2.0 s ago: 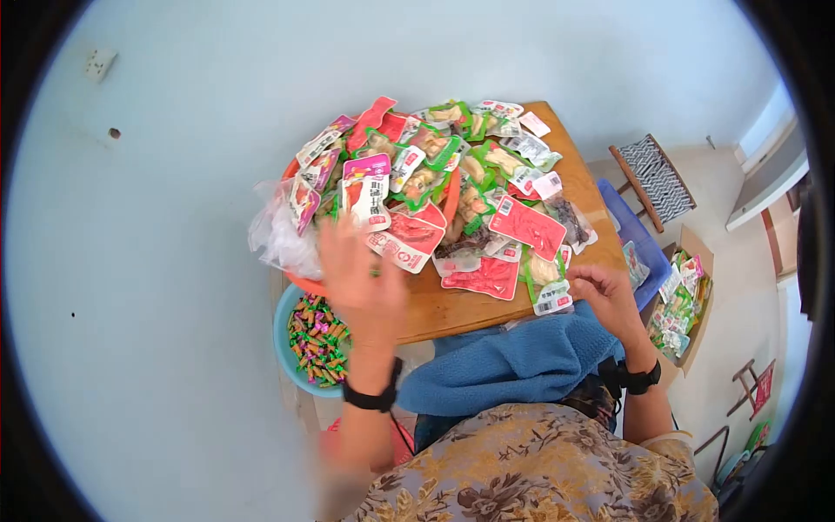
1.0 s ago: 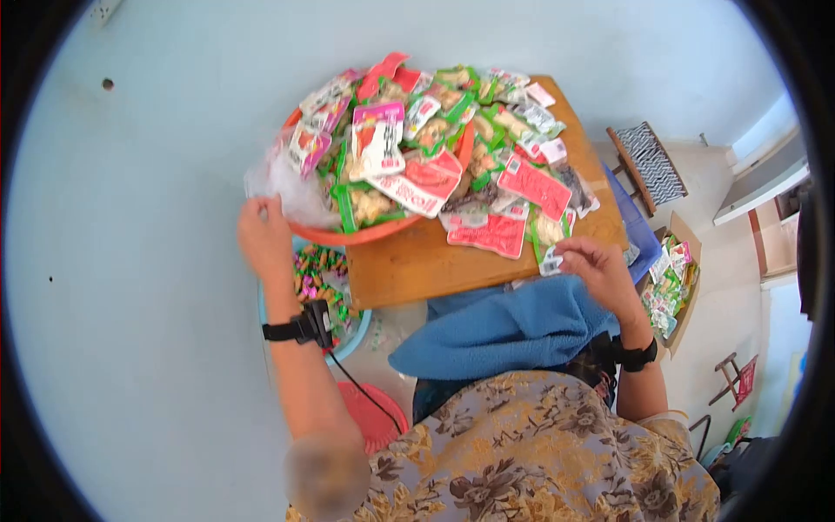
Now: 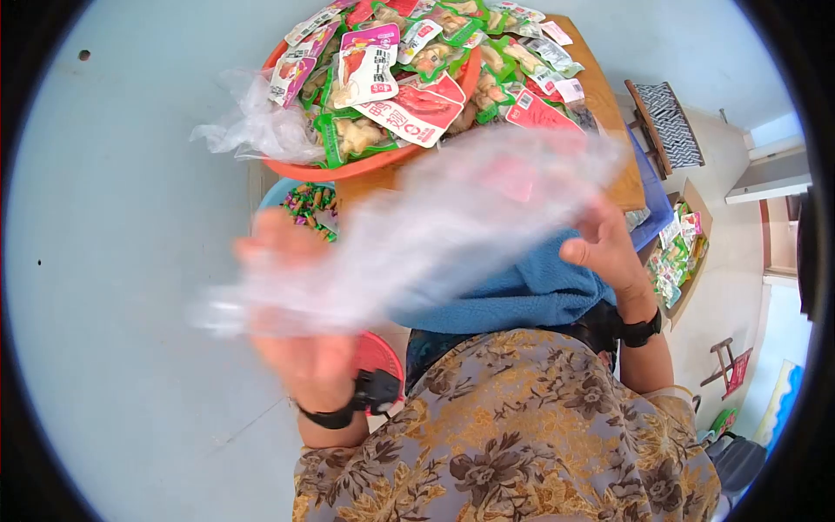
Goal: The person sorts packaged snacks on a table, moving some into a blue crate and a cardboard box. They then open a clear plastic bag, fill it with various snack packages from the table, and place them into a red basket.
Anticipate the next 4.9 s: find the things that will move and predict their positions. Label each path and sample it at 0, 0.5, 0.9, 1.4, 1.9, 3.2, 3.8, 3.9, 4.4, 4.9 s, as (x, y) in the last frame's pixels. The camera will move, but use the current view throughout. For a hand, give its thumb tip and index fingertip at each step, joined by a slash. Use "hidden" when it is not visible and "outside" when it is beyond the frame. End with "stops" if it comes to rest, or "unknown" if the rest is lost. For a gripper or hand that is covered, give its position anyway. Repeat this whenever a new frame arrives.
clear zip plastic bag: (417, 235) (520, 242) (510, 257) (505, 258) (484, 241) (462, 238) (461, 234) (461, 230) (460, 230) (445, 226)
left hand: (229, 251)/(256, 239) (436, 257)/(456, 253) (413, 257)/(430, 258) (439, 247)/(448, 251) (387, 226)/(401, 227) (507, 268)/(490, 250) (508, 260)/(503, 263) (501, 258)/(496, 261) (492, 264)/(478, 261) (487, 278)/(479, 241)
right hand: (554, 247)/(550, 177) (589, 232)/(620, 155) (576, 215)/(576, 221) (564, 218)/(562, 208) (554, 226)/(551, 235) (520, 242)/(524, 246) (516, 248)/(518, 253) (515, 249)/(517, 253) (515, 250)/(522, 250) (496, 263)/(504, 260)

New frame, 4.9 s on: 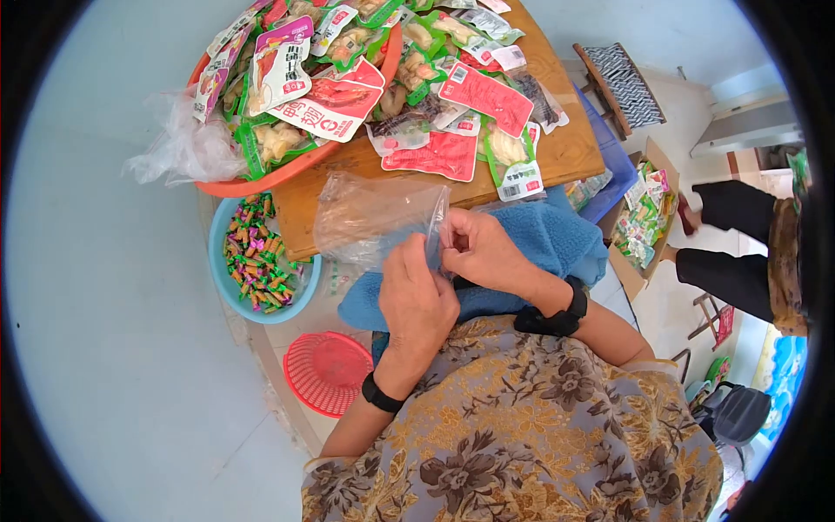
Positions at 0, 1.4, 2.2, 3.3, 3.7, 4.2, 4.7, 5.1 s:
clear zip plastic bag: (381, 222) (382, 218) (371, 222) (364, 216) (370, 212) (368, 208) stops
left hand: (435, 272)/(418, 234) (416, 274)/(413, 245) (423, 266)/(418, 257) (415, 247)/(410, 222) (429, 246)/(433, 218) (429, 242)/(425, 216) (428, 258)/(418, 225) (432, 253)/(429, 225)
right hand: (443, 254)/(452, 249) (450, 212)/(451, 202) (442, 221)/(442, 197) (403, 253)/(380, 229) (399, 240)/(373, 222) (399, 228)/(369, 214) (397, 226)/(364, 210) (400, 219)/(368, 202)

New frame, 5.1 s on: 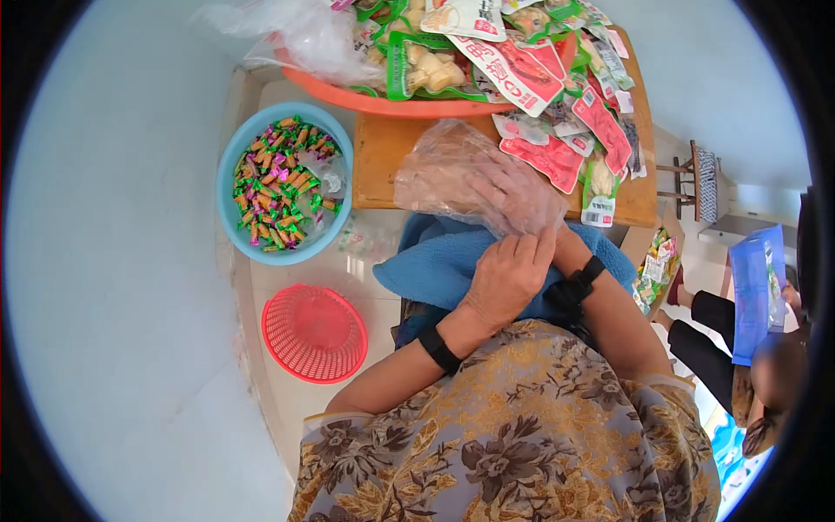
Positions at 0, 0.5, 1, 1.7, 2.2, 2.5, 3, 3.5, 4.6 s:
clear zip plastic bag: (475, 179) (487, 182) (504, 181) (524, 196) (523, 193) (521, 191) (519, 187) (513, 190) (518, 201)
red and white snack packet: (601, 127) (601, 127) (601, 127) (607, 115) (643, 134) (649, 118) (619, 59) (586, 25) (586, 25)
green and white snack packet: (601, 188) (601, 188) (601, 188) (601, 188) (601, 188) (601, 188) (601, 188) (601, 188) (628, 245)
left hand: (537, 253)/(548, 226) (545, 243)/(550, 237) (536, 208)/(536, 197) (552, 222)/(550, 212) (549, 216)/(546, 206) (547, 217)/(545, 209) (546, 221)/(545, 214) (544, 219)/(541, 210) (553, 222)/(551, 210)
right hand: (492, 204)/(470, 175) (495, 209)/(479, 179) (522, 254)/(510, 222) (622, 144)/(626, 131) (664, 151)/(653, 147) (674, 132)/(661, 130) (646, 74)/(634, 68) (631, 183)/(638, 185) (663, 238)/(657, 240)

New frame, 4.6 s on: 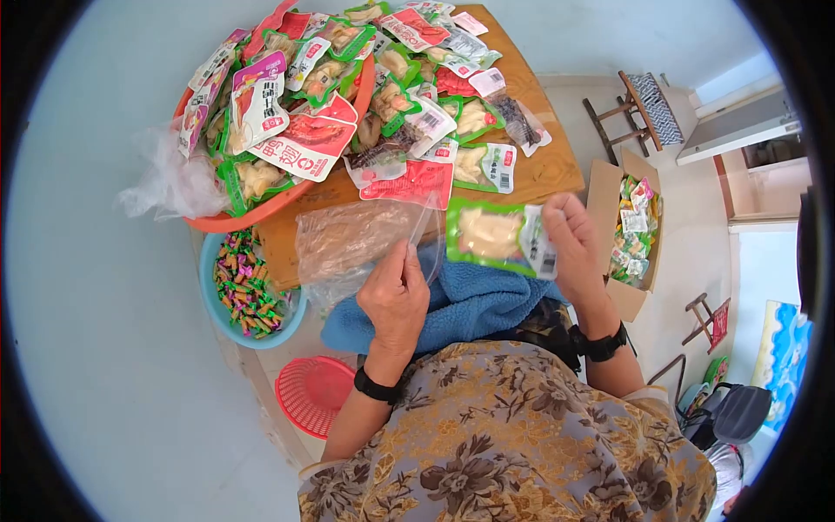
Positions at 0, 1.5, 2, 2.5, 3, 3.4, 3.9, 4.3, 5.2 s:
clear zip plastic bag: (365, 248) (371, 233) (375, 234) (377, 237) (368, 237) (367, 236) (362, 230) (372, 224) (390, 218)
green and white snack packet: (501, 238) (350, 257) (352, 258) (353, 258) (349, 258) (335, 261) (347, 255) (349, 251) (366, 251)
green and white snack packet: (481, 167) (481, 167) (482, 171) (519, 176) (462, 241) (399, 230) (348, 218) (355, 209) (369, 207)
green and white snack packet: (474, 120) (474, 120) (474, 120) (474, 120) (474, 120) (474, 120) (474, 120) (474, 120) (501, 118)
left hand: (411, 250)/(405, 240) (420, 243)/(415, 229) (423, 246)/(419, 231) (425, 246)/(419, 231) (430, 251)/(425, 226) (432, 246)/(428, 226) (422, 238)/(414, 218) (418, 235)/(408, 213) (421, 239)/(412, 219)
right hand: (549, 208)/(544, 214) (414, 233)/(412, 233) (492, 170)/(510, 138) (543, 162)/(543, 162) (495, 223)/(487, 214) (429, 215)/(412, 199) (376, 206)/(369, 193) (447, 188)/(440, 192) (518, 123)/(513, 127)

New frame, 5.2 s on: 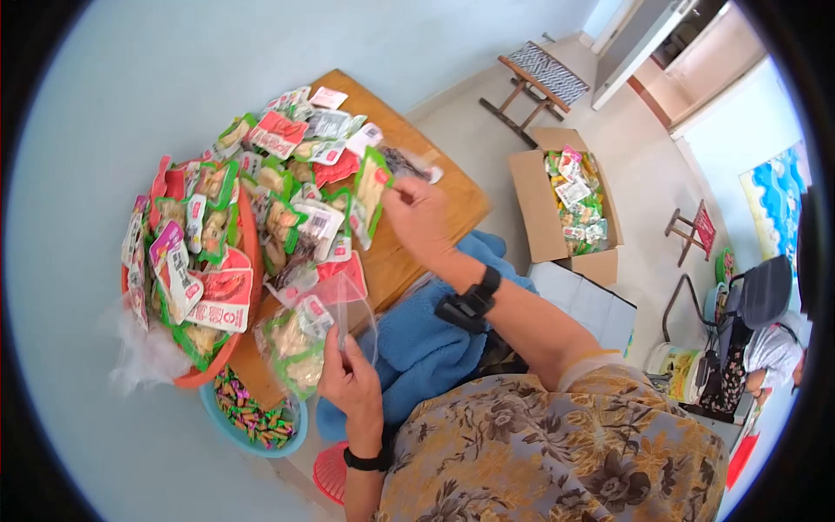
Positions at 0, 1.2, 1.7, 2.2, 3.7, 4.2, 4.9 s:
clear zip plastic bag: (313, 333) (307, 346) (300, 350) (294, 351) (301, 341) (301, 337) (305, 343)
green and white snack packet: (307, 367) (300, 376) (294, 378) (290, 377) (295, 369) (295, 368) (300, 373)
green and white snack packet: (295, 329) (273, 350) (265, 355) hidden hidden hidden hidden
green and white snack packet: (370, 196) (414, 293) (359, 325) (287, 338) (276, 331) (278, 330) (282, 335)
green and white snack packet: (317, 151) (317, 151) (317, 151) (317, 151) (317, 151) (323, 158) (424, 227)
right hand: (389, 191)/(388, 195) (441, 297)/(435, 283) (387, 302)/(379, 297) (312, 315)/(302, 315) (340, 169)/(344, 145) (342, 161)/(331, 156) (455, 233)/(454, 209)

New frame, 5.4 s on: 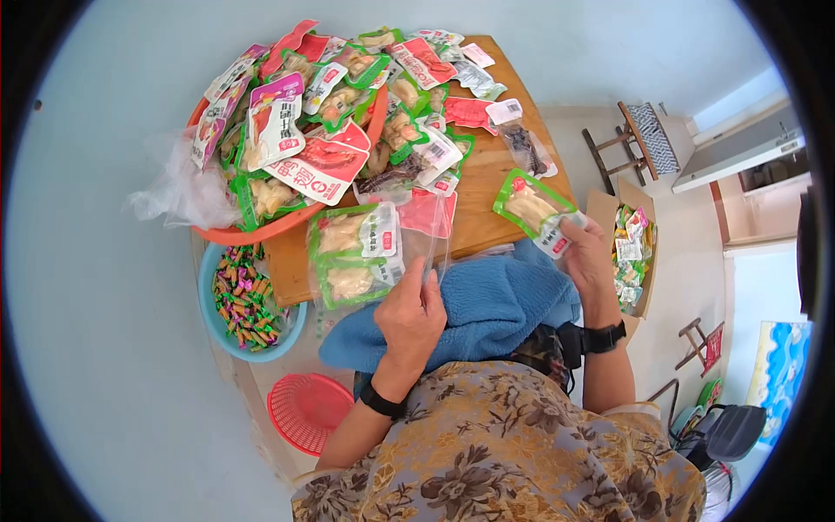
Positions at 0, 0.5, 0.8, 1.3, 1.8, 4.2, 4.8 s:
clear zip plastic bag: (376, 251) (369, 252) (363, 255) (357, 259) (363, 259) (533, 309) (497, 335)
green and white snack packet: (357, 281) (350, 282) (331, 287) hidden hidden hidden hidden
green and white snack packet: (355, 234) (347, 236) (333, 240) (327, 246) (335, 243) hidden hidden
green and white snack packet: (540, 213) (450, 269) (394, 263) (358, 278) (343, 284) hidden hidden
left hand: (432, 274)/(420, 258) (425, 272)/(421, 254) (429, 275)/(418, 255) (430, 289)/(411, 255) (434, 280)/(426, 252) (409, 332)/(419, 320) (397, 366)/(400, 364)
right hand: (562, 221)/(557, 210) (481, 254)/(469, 253) (435, 253)/(421, 247) (404, 266)/(399, 252) (397, 283)/(396, 282) (616, 269)/(609, 263) (587, 280)/(587, 291)

